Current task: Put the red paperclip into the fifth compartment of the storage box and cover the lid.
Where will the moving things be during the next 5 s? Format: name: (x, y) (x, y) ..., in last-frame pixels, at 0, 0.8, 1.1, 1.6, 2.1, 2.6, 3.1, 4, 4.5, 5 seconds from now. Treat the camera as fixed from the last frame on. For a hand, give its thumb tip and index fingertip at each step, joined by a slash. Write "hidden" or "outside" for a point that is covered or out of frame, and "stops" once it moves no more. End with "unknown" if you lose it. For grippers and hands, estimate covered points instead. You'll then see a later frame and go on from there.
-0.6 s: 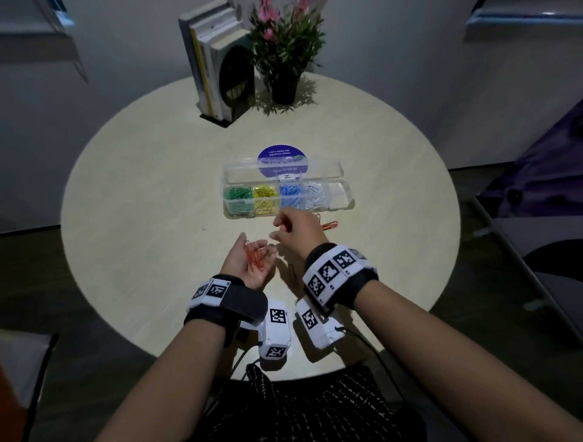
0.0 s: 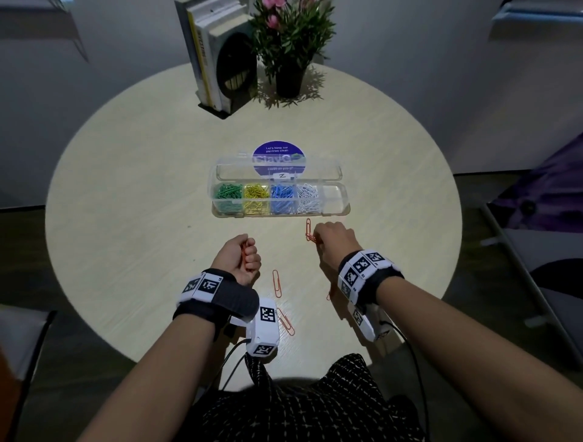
bunch of red paperclips: (244, 254) (245, 255) (249, 254) (239, 268) (228, 283) (255, 289) (267, 280) (311, 224) (333, 196) (333, 196)
red paperclip: (312, 239) (280, 222) hidden hidden hidden hidden hidden hidden hidden hidden
red paperclip: (308, 228) (269, 227) hidden hidden hidden hidden hidden hidden hidden hidden
red paperclip: (286, 322) (286, 322) (286, 322) (278, 320) (271, 318) hidden hidden hidden hidden hidden
left hand: (249, 236)/(249, 243) (240, 230)/(257, 233) (235, 229)/(254, 231) (221, 262)/(215, 277) (223, 262)/(227, 273) (253, 269)/(263, 279) (269, 263)/(272, 273) (344, 138)/(351, 161) (335, 146)/(339, 158) (226, 170)/(217, 175)
right hand: (326, 242)/(318, 234) (291, 222)/(284, 218) (252, 234)/(249, 227) (278, 282)/(283, 276) (281, 315)/(281, 306) (288, 268)/(285, 268) (338, 292)/(337, 292) (376, 188)/(370, 193) (370, 174)/(361, 175) (342, 168)/(337, 158)

